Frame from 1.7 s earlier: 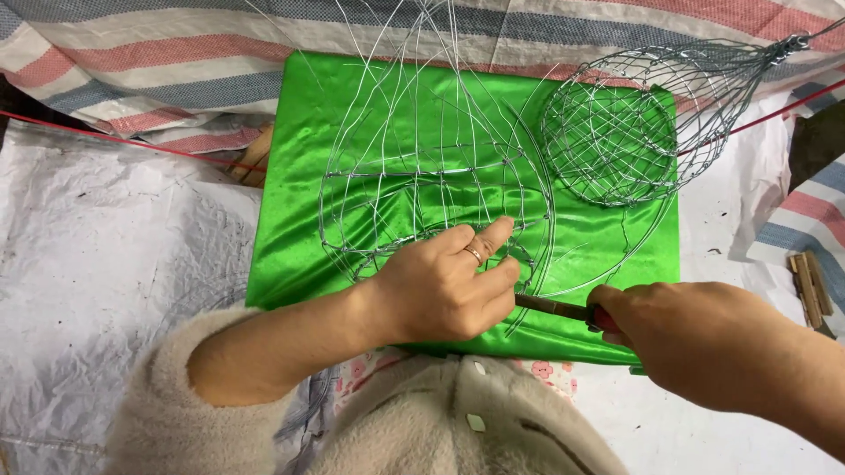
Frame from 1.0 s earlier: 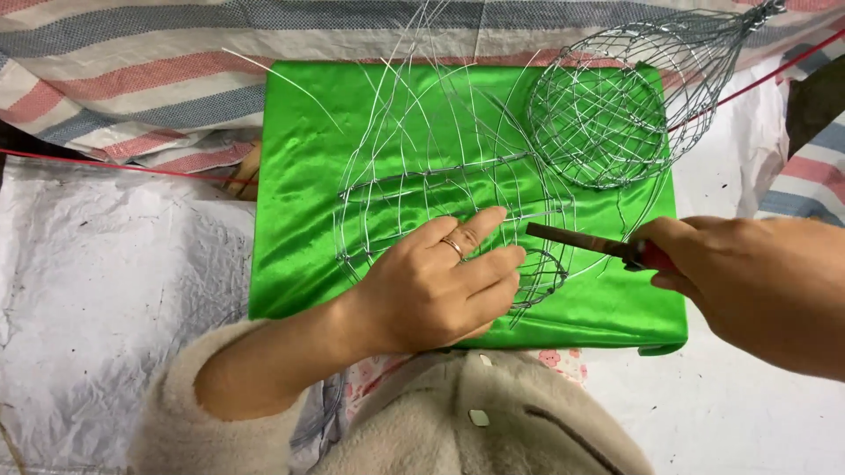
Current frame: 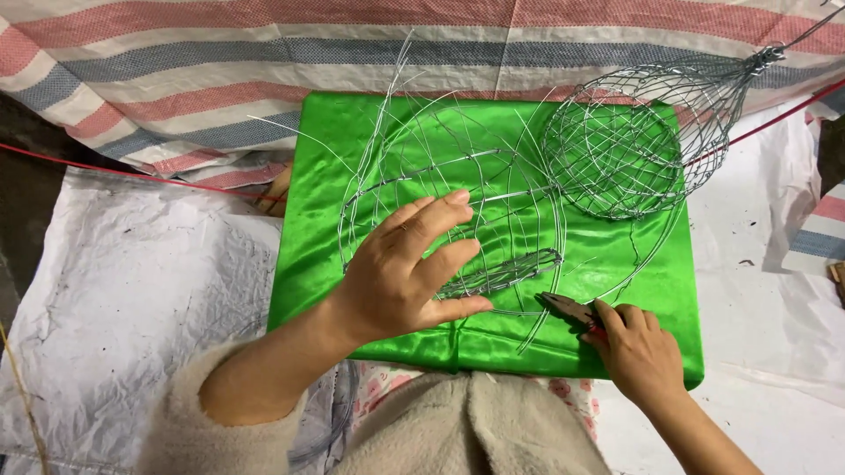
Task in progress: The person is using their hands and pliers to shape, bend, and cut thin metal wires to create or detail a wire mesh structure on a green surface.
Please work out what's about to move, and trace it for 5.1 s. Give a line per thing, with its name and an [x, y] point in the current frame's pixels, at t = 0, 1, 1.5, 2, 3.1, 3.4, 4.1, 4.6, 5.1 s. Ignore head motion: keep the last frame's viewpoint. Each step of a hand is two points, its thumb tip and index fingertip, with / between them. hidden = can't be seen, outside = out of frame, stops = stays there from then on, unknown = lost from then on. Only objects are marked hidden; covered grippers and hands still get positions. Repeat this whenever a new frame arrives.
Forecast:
pliers with red and black handles: [593, 321] [634, 316] [697, 309] stops
unfinished wire basket frame with loose ends: [449, 211] [451, 220] [447, 238] stops
left hand: [492, 296]/[471, 247] [502, 301]/[491, 269] [489, 278]/[511, 251] [491, 281]/[484, 292] [513, 288]/[474, 285] [508, 294]/[470, 291] [493, 279]/[472, 289] [491, 261]/[478, 282] [503, 284]/[466, 296]
right hand: [586, 335]/[602, 299] [527, 298]/[524, 291] [536, 301]/[530, 282] [535, 272]/[527, 271] [528, 253]/[524, 269] [525, 251]/[524, 265] [522, 261]/[523, 272] [516, 265]/[519, 274] [522, 263]/[521, 272]

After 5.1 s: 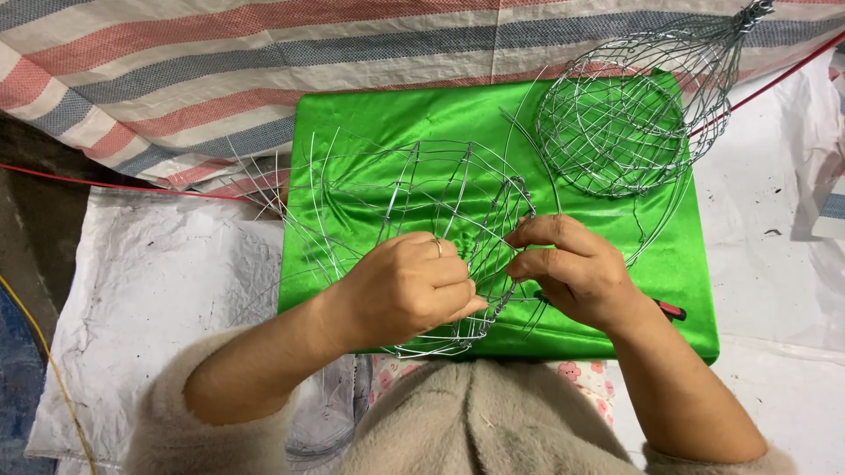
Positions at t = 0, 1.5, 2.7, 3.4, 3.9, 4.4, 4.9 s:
left hand: [485, 284]/[450, 297] [459, 286]/[478, 283] [447, 274]/[470, 296] [485, 293]/[471, 298] [453, 287]/[488, 252] [447, 321]/[482, 283] [452, 296]/[466, 295]
right hand: [512, 258]/[513, 268] [512, 267]/[513, 276] [512, 257]/[510, 273] [508, 248]/[508, 264] [522, 292]/[527, 283] [502, 323]/[509, 314] [500, 324]/[507, 312]

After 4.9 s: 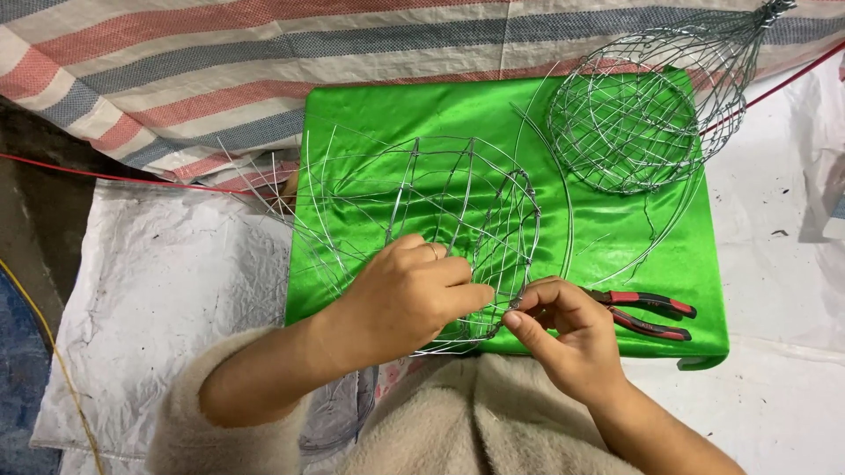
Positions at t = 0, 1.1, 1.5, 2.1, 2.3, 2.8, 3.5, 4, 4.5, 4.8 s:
pliers with red and black handles: [618, 309] [623, 345] [554, 365] [603, 339] [597, 370] [565, 367] [552, 358] stops
unfinished wire basket frame with loose ends: [433, 237] [416, 225] [420, 228] [434, 230] [429, 230] [416, 234] stops
left hand: [467, 293]/[481, 293] [465, 305]/[458, 281] [444, 288]/[457, 294] [493, 295]/[505, 285] [494, 295]/[505, 282] [484, 285]/[499, 272] [490, 302]/[503, 280] [495, 285]/[497, 280] [507, 288]/[500, 283] [509, 298]/[507, 292]
right hand: [512, 323]/[519, 311] [613, 360]/[606, 358] [550, 383]/[524, 349] [600, 365]/[590, 315] [601, 393]/[571, 368] [576, 396]/[531, 354] [561, 381]/[521, 345] [542, 378]/[519, 378] [547, 380]/[516, 356] [549, 381]/[518, 358]

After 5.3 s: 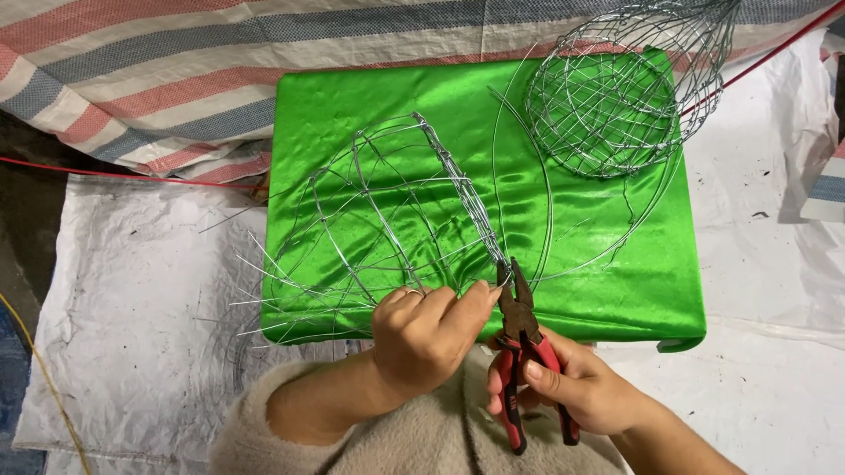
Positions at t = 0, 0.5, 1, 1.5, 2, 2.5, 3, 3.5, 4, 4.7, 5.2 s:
pliers with red and black handles: [527, 347] [542, 362] [544, 365] [517, 352] [531, 362] [540, 295] [593, 273] [581, 291] hidden hidden hidden
unfinished wire basket frame with loose ends: [388, 224] [393, 228] [387, 225] [385, 225] [385, 225] [377, 234] [378, 225] [384, 236] [434, 242] [442, 246] [443, 245]
left hand: [487, 287]/[480, 281] [485, 302]/[480, 295] [475, 299]/[466, 291] [476, 294]/[455, 301] [478, 296]/[435, 325] [444, 261]/[408, 273] [421, 233]/[422, 227] [423, 227]/[448, 212] [491, 261]/[543, 259] [509, 262]/[545, 265] [514, 264]/[532, 265]
right hand: [526, 367]/[503, 369] [561, 379]/[531, 384] [582, 395]/[533, 367] [548, 374]/[506, 351] [564, 393]/[523, 360] [565, 318]/[543, 265] [615, 292]/[603, 252] [583, 290]/[588, 255] [522, 311]/[498, 306] [527, 302]/[520, 309] [527, 294]/[523, 312]

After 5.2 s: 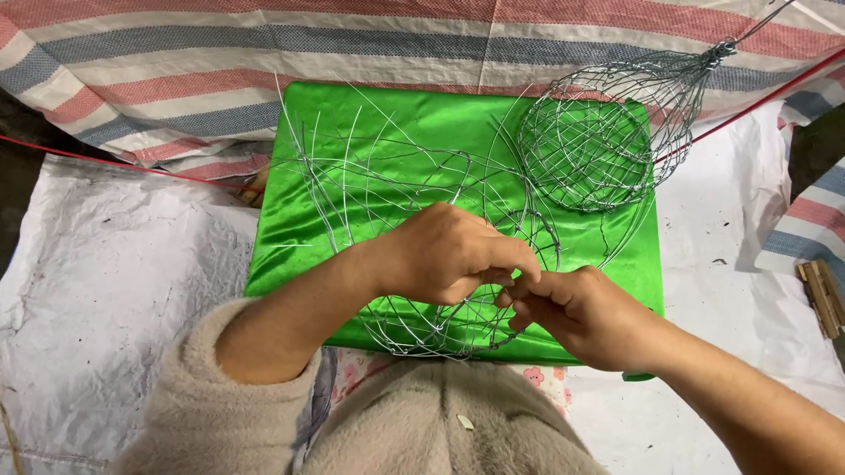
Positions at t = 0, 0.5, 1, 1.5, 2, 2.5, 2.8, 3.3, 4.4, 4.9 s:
unfinished wire basket frame with loose ends: [446, 253] [450, 246] [447, 220] [422, 193] [430, 204] [435, 186] [442, 188] [418, 187] [417, 195] [408, 198]
left hand: [511, 273]/[529, 274] [433, 237]/[436, 205] [379, 308]/[366, 268] [369, 280]/[374, 235] [339, 232]/[370, 211] [357, 229]/[356, 190] [330, 219]/[350, 187] [442, 254]/[457, 209] [381, 178]/[404, 150] [396, 184]/[393, 169]
right hand: [520, 303]/[515, 320] [516, 348]/[487, 301] [509, 312]/[496, 254] [504, 286]/[493, 244] [562, 280]/[585, 245] [515, 274]/[548, 189] [517, 221]/[526, 224] [470, 187]/[488, 183] [464, 193]/[466, 188] [458, 196]/[458, 187]

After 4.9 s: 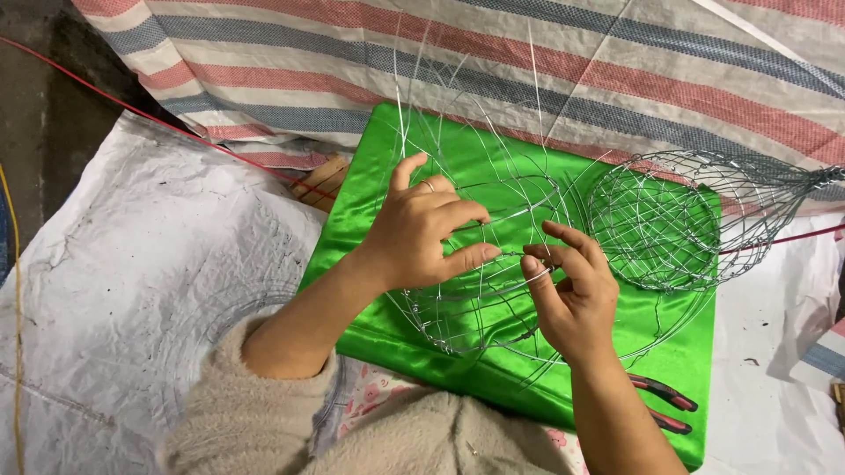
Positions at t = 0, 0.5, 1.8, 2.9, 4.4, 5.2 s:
unfinished wire basket frame with loose ends: [478, 244] [472, 245] [466, 249] [457, 250] [447, 239] [483, 251]
left hand: [471, 229]/[471, 214] [466, 231]/[459, 226] [449, 231]/[464, 235] [504, 323]/[502, 262] [482, 301]/[445, 261] [438, 296]/[438, 260]
right hand: [526, 252]/[528, 244] [505, 265]/[520, 244] [480, 305]/[530, 247] [476, 316]/[492, 282] [465, 323]/[484, 291] [552, 344]/[567, 333]

